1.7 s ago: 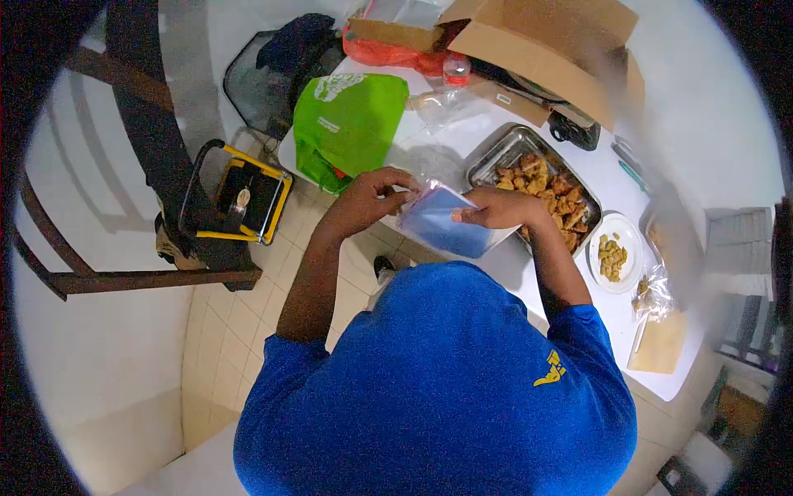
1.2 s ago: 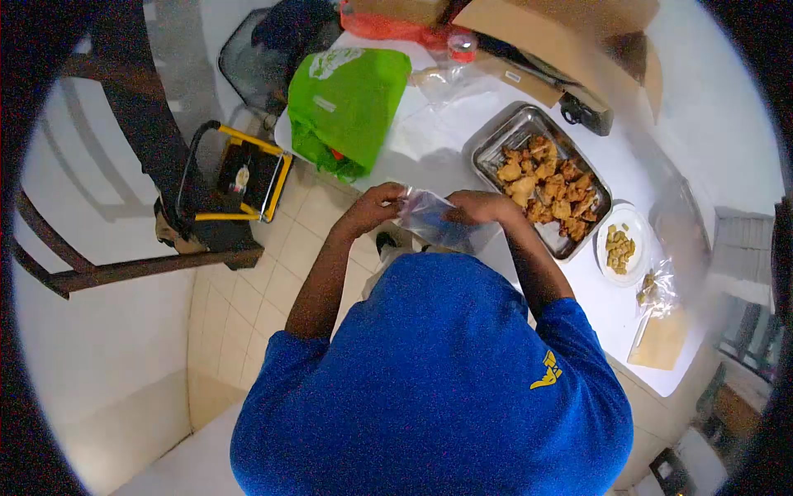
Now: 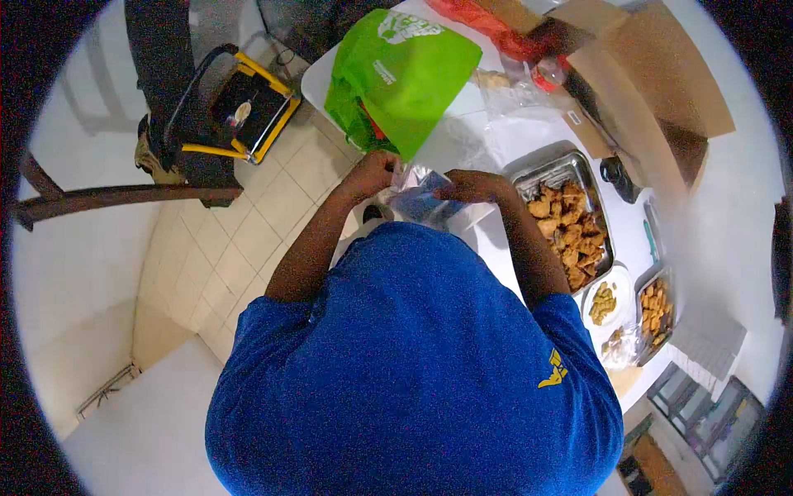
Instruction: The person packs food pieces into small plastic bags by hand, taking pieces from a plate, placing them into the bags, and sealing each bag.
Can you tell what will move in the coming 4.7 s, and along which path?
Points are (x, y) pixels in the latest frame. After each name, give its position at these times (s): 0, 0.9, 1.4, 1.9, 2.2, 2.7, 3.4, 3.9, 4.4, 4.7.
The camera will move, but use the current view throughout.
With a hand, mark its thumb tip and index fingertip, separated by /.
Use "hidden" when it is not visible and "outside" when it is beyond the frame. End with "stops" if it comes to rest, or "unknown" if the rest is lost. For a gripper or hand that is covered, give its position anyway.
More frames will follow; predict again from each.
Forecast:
stack of clear zip bags: (434, 201) (416, 210) (412, 226) (411, 222) (415, 223) (467, 152) (471, 145) stops
small clear plastic bag: hidden hidden hidden (399, 213) (376, 200) (296, 161) (340, 159) (444, 232) (564, 287) (574, 306)
left hand: (395, 179)/(396, 178) (386, 196)/(391, 191) (389, 211)/(386, 212) (386, 202)/(388, 201) (366, 170)/(366, 172) (278, 156)/(275, 153) (337, 160)/(330, 151) (452, 227)/(452, 211) (535, 265)/(525, 241) (555, 299)/(558, 289)
right hand: (437, 198)/(441, 191) (425, 214)/(430, 206) (422, 236)/(430, 215) (421, 237)/(432, 228) (428, 235)/(437, 229) (473, 152)/(493, 144) (342, 176)/(352, 129) (442, 224)/(478, 194) (565, 297)/(574, 304) (578, 323)/(577, 321)

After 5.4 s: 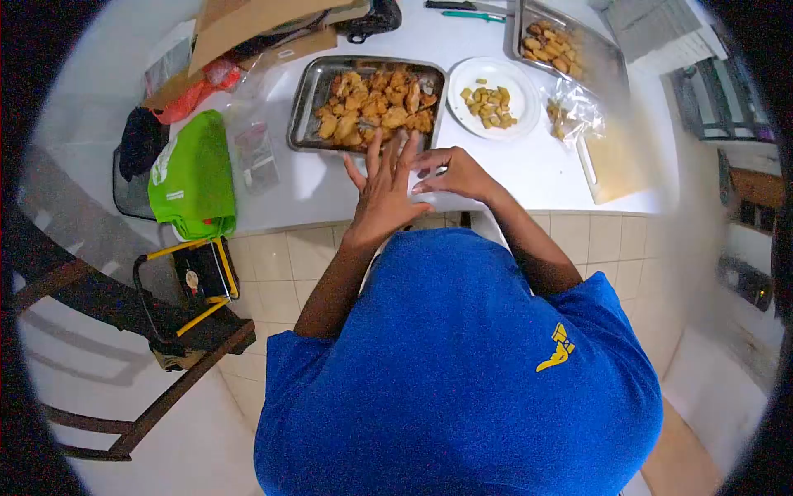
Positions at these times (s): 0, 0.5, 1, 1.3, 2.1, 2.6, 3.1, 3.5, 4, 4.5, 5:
small clear plastic bag: (418, 184) (519, 142) (500, 135) (490, 138) (503, 132) (509, 131) (509, 131) (523, 106) (530, 133) (546, 115) (534, 141)
pinch of yellowish food pieces: hidden hidden hidden (505, 91) (532, 84) (545, 113) (537, 112) (531, 111) (539, 124) (549, 140) (536, 161)
left hand: (429, 205)/(413, 134) (515, 164)/(490, 119) (498, 149)/(465, 121) (491, 150)/(451, 128) (502, 143)/(469, 114) (516, 137)/(477, 108) (517, 127)/(479, 103) (515, 128)/(485, 98) (528, 155)/(505, 113) (488, 108)/(488, 100) (473, 116)/(479, 104)
right hand: (420, 191)/(411, 171) (521, 154)/(508, 142) (502, 89)/(499, 75) (501, 97)/(495, 89) (521, 78)/(511, 77) (524, 114)/(512, 110) (508, 112)/(500, 111) (542, 91)/(529, 85) (549, 118)/(540, 113) (562, 111)/(550, 89) (556, 124)/(546, 105)

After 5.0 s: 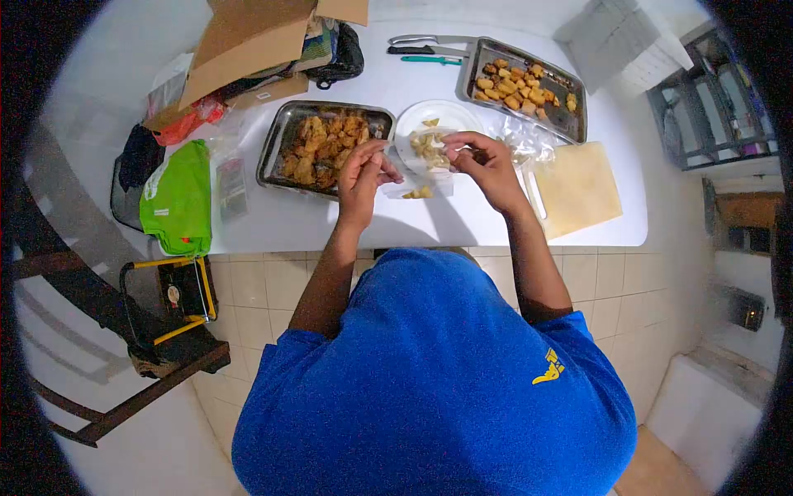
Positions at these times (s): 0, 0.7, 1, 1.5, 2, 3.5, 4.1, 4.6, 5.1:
small clear plastic bag: (418, 174) (404, 169) (443, 189) (499, 191) (517, 167) stops
pinch of yellowish food pieces: (419, 192) (404, 183) (437, 206) (502, 213) (497, 178) stops
left hand: (377, 157)/(385, 145) (383, 163)/(377, 147) (426, 186)/(425, 164) (452, 195)/(442, 176) (442, 205)/(436, 196) (235, 167)/(229, 154) (226, 159)/(225, 155) (226, 158)/(228, 154) (229, 162)/(227, 161)
right hand: (452, 156)/(444, 139) (432, 169)/(445, 156) (457, 197)/(456, 165) (517, 201)/(510, 192) (534, 175)/(536, 164) (391, 155)/(394, 149) (388, 158)/(388, 152) (393, 164)/(395, 158) (388, 170)/(389, 165)

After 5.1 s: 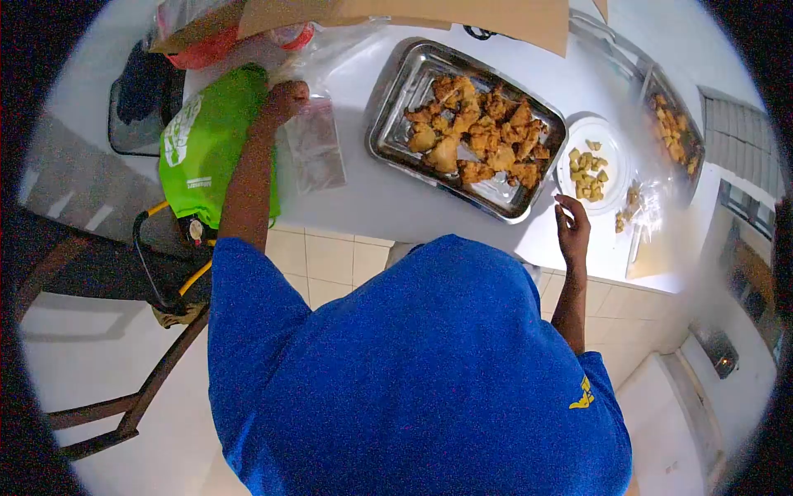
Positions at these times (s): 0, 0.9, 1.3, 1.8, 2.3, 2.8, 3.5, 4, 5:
small clear plastic bag: hidden hidden (309, 126) (307, 130) (304, 128) (251, 112) (379, 247) (535, 290) (618, 291)
left hand: (306, 103)/(301, 101) (321, 111)/(312, 106) (310, 105)/(310, 106) (306, 116)/(299, 111) (297, 105)/(291, 105) (216, 91)/(205, 86) (346, 249)/(331, 230) (541, 274)/(527, 254) (628, 295)/(623, 288)
right hand: (558, 207)/(558, 199) (559, 202)/(560, 193) (556, 206)/(556, 196) (561, 219)/(561, 210) (555, 225)/(557, 215) (561, 226)/(563, 216) (446, 279)/(494, 194) (538, 298)/(556, 284) (624, 289)/(620, 259)

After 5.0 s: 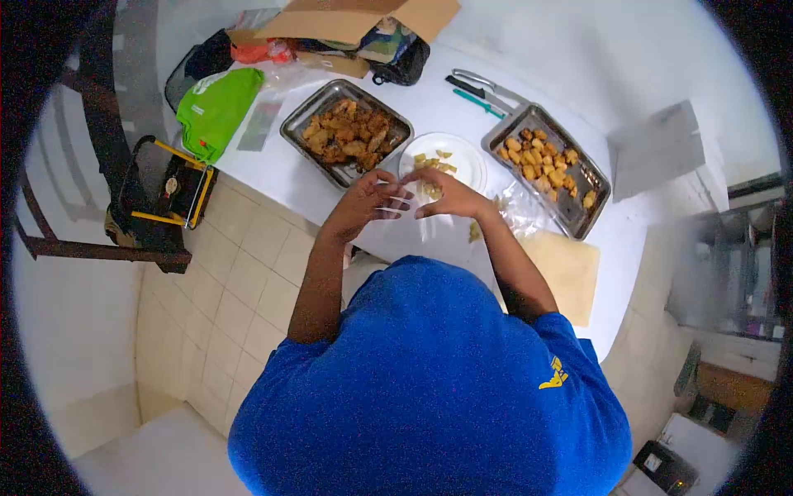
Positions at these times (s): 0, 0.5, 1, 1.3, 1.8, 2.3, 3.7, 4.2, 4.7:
small clear plastic bag: (399, 203) (414, 200) (423, 187) (418, 197) (392, 188) (403, 191) (412, 210) (354, 211) (344, 196)
left hand: (395, 185)/(394, 186) (373, 203)/(372, 192) (377, 186)/(377, 185) (382, 187)/(380, 179) (389, 189)/(381, 189) (400, 203)/(394, 209) (416, 246)/(402, 181) (364, 222)/(335, 183) (357, 210)/(328, 172)
right hand: (421, 222)/(405, 178) (442, 191)/(443, 182) (455, 190)/(461, 169) (465, 211)/(452, 193) (407, 202)/(415, 179) (418, 207)/(420, 173) (409, 216)/(416, 208) (439, 175)/(444, 168) (435, 184)/(444, 175)

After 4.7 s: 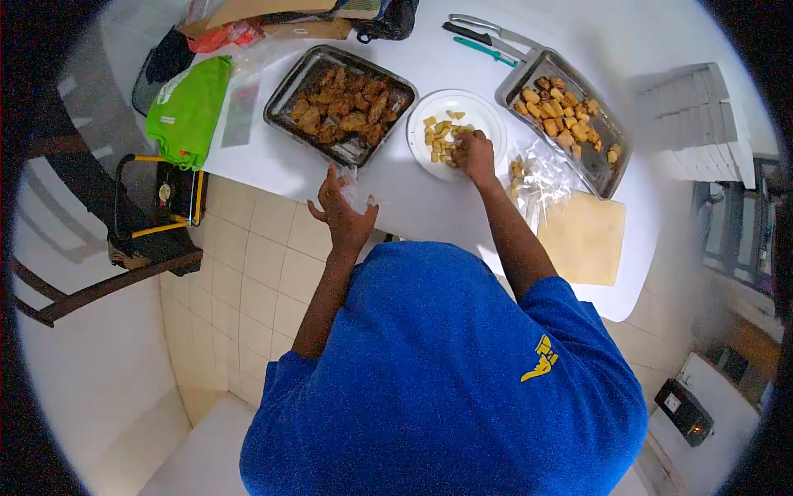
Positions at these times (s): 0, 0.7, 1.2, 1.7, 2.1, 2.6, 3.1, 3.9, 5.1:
small clear plastic bag: (354, 190) (355, 169) (369, 171) (359, 166) (366, 156) (398, 157) (397, 155) (369, 173) (383, 180)
pinch of yellowish food pieces: hidden hidden (463, 149) (460, 146) (463, 148) (459, 127) (412, 146) (383, 156) (386, 192)
left hand: (371, 201)/(330, 168) (373, 188)/(336, 152) (381, 183)/(348, 147) (391, 182)/(354, 140) (397, 171)/(374, 138) (415, 173)/(398, 134) (419, 166)/(418, 130) (405, 174)/(374, 120) (398, 201)/(381, 152)
right hand: (451, 152)/(459, 140) (466, 148)/(466, 133) (462, 148)/(465, 137) (460, 146)/(462, 136) (468, 143)/(466, 139) (473, 130)/(462, 117) (427, 149)/(421, 132) (479, 151)/(478, 136) (415, 167)/(418, 148)

